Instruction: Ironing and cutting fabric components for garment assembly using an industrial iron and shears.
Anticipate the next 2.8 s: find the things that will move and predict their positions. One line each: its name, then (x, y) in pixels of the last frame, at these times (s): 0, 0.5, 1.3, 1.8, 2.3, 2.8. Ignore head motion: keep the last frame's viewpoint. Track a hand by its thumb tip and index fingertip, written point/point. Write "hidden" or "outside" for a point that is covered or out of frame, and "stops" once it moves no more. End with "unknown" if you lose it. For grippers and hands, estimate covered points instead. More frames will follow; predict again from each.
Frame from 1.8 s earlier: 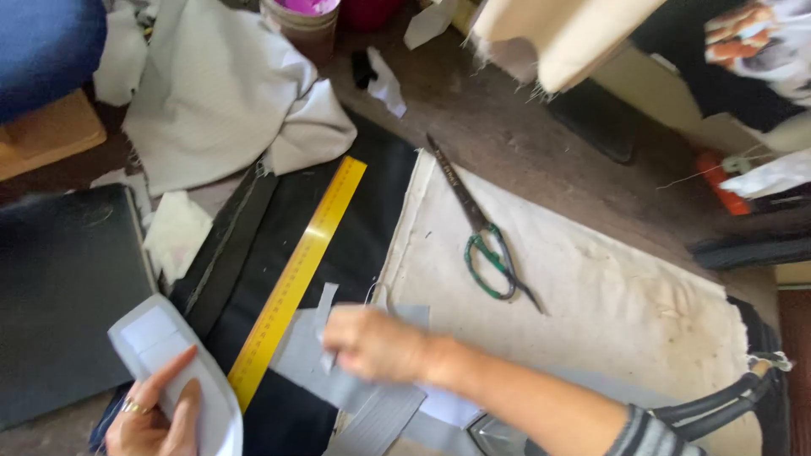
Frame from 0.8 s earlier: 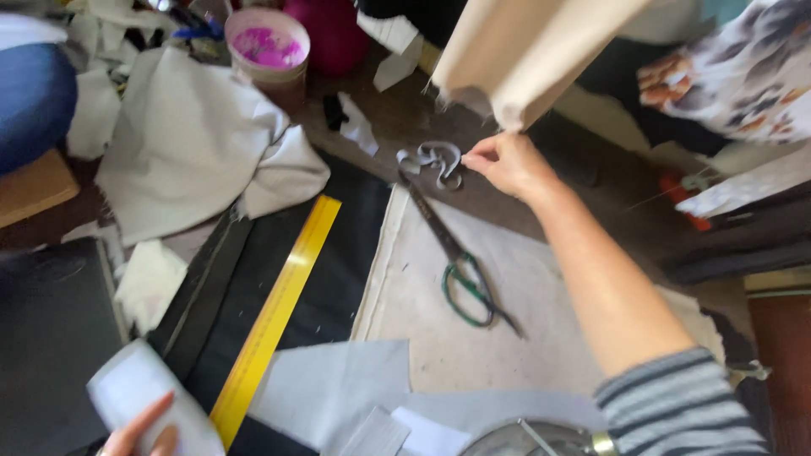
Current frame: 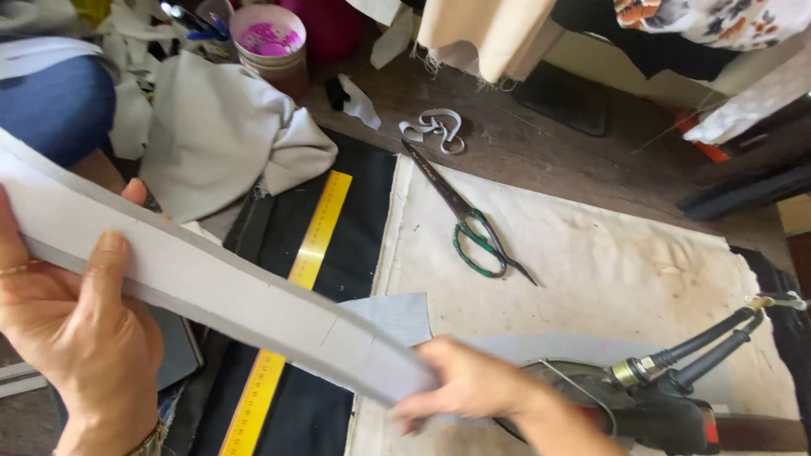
long grey fabric strip with white interfacing: (209, 285) (355, 268) (383, 253) (396, 195) (370, 202) (359, 205)
left hand: (118, 230)/(3, 189) (146, 257)/(85, 215) (193, 249)/(153, 207) (269, 219)/(215, 204) (381, 244)/(375, 208) (368, 240)/(366, 204)
right hand: (396, 416)/(400, 405) (519, 306)/(531, 321) (532, 284)/(535, 300) (480, 256)/(472, 254) (456, 236)/(457, 233) (481, 247)/(473, 205)

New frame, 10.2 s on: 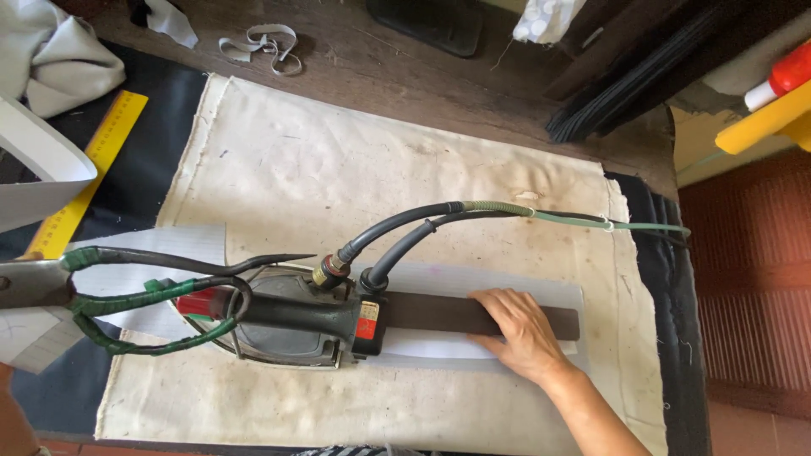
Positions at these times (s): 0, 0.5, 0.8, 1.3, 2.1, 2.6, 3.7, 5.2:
long grey fabric strip with white interfacing: hidden (49, 185) (129, 181) (132, 234) outside outside outside (8, 114)
large shears with green handles: hidden (106, 278) (205, 280) (309, 230) (232, 218) (217, 203) (283, 224) (206, 187)
flat dark brown bar: (471, 315) (509, 357) (509, 357) (509, 357) hidden hidden hidden hidden
right hand: (468, 337)/(471, 297) (469, 347)/(466, 300) (328, 344)/(295, 255) (301, 313)/(321, 293) (228, 243)/(266, 250) (201, 210)/(257, 255) (311, 265)/(309, 276) (182, 202)/(257, 251)

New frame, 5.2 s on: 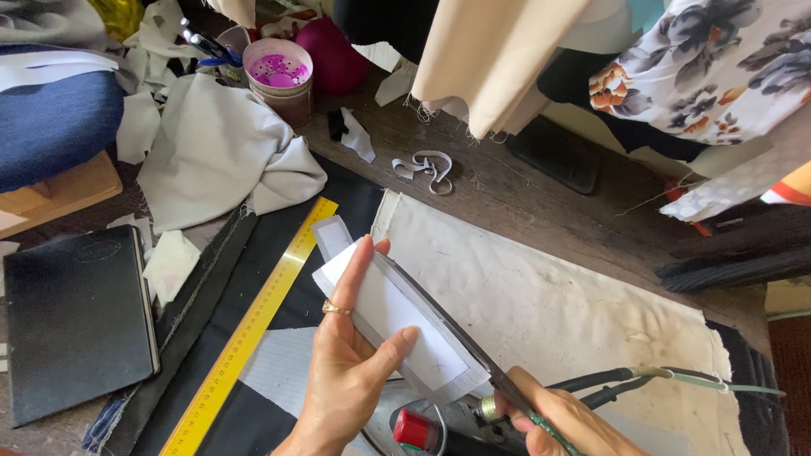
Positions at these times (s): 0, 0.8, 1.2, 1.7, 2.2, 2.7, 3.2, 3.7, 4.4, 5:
long grey fabric strip with white interfacing: (390, 310) (391, 309) (385, 293) (388, 306) (387, 307) (387, 307) (373, 284) (380, 302) (381, 305) (371, 283)
left hand: (410, 327)/(369, 241) (414, 327)/(369, 241) (376, 296)/(370, 240) (414, 324)/(364, 243) (416, 329)/(364, 246) (419, 328)/(363, 246) (389, 305)/(362, 243) (417, 328)/(358, 244) (419, 329)/(358, 244) (392, 308)/(355, 235)
right hand: (534, 420)/(494, 413) (520, 415)/(509, 427) (532, 415)/(512, 430) (534, 411)/(497, 416) (523, 409)/(505, 424) (522, 407)/(495, 399) (528, 411)/(499, 423) (525, 410)/(502, 415) (513, 405)/(495, 416) (536, 413)/(500, 415)

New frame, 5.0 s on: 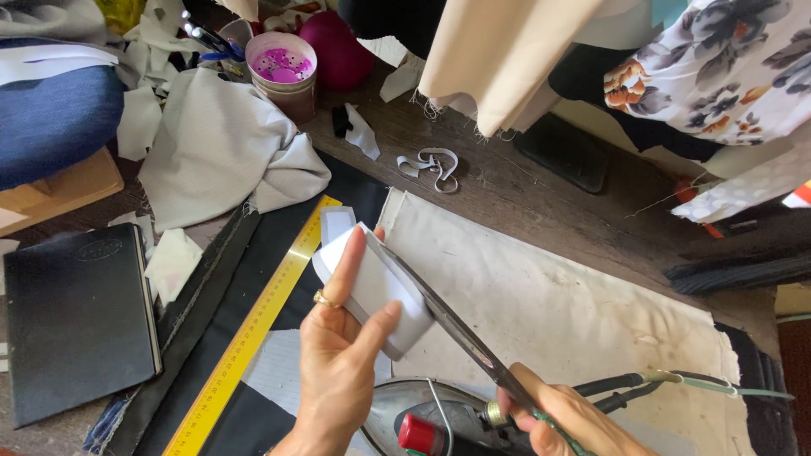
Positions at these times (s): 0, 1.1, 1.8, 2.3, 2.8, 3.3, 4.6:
long grey fabric strip with white interfacing: (375, 282) (389, 304) (378, 296) (381, 302) (382, 305) (378, 296) (387, 297)
left hand: (397, 309)/(359, 234) (430, 337)/(363, 249) (416, 331)/(351, 239) (428, 340)/(346, 243) (430, 347)/(346, 246) (400, 318)/(348, 243) (425, 330)/(355, 244)
right hand: (543, 417)/(505, 416) (512, 401)/(502, 416) (527, 409)/(498, 415) (529, 416)/(498, 406) (523, 406)/(495, 420) (521, 404)/(495, 401) (512, 401)/(480, 390)

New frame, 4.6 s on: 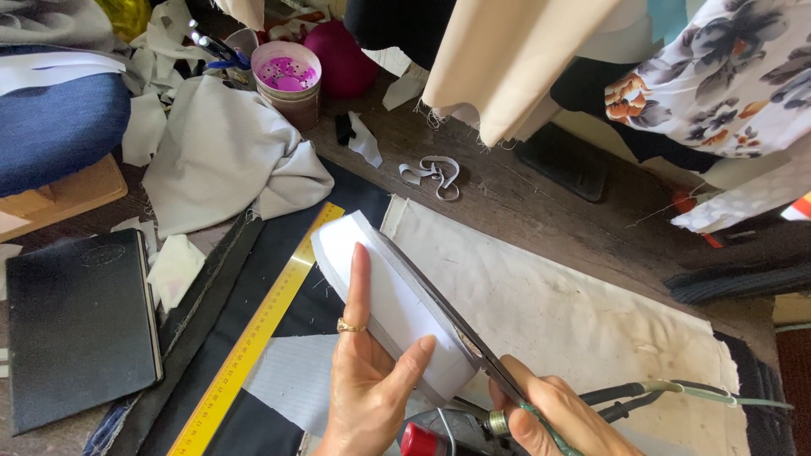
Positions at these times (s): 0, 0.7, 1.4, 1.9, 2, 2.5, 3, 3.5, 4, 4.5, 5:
left hand: (431, 335)/(361, 250) (377, 294)/(358, 243) (432, 335)/(364, 255) (434, 338)/(361, 255) (434, 338)/(361, 255) (372, 285)/(350, 228) (420, 324)/(356, 241) (422, 325)/(356, 242) (423, 327)/(357, 242) (386, 296)/(356, 235) (425, 327)/(367, 253)
right hand: (516, 406)/(482, 396) (524, 404)/(491, 400) (515, 397)/(494, 350) (518, 401)/(490, 350) (514, 400)/(488, 357) (513, 395)/(493, 424) (527, 399)/(494, 342) (529, 416)/(488, 394) (520, 404)/(490, 359) (530, 399)/(480, 374) (518, 395)/(478, 347)

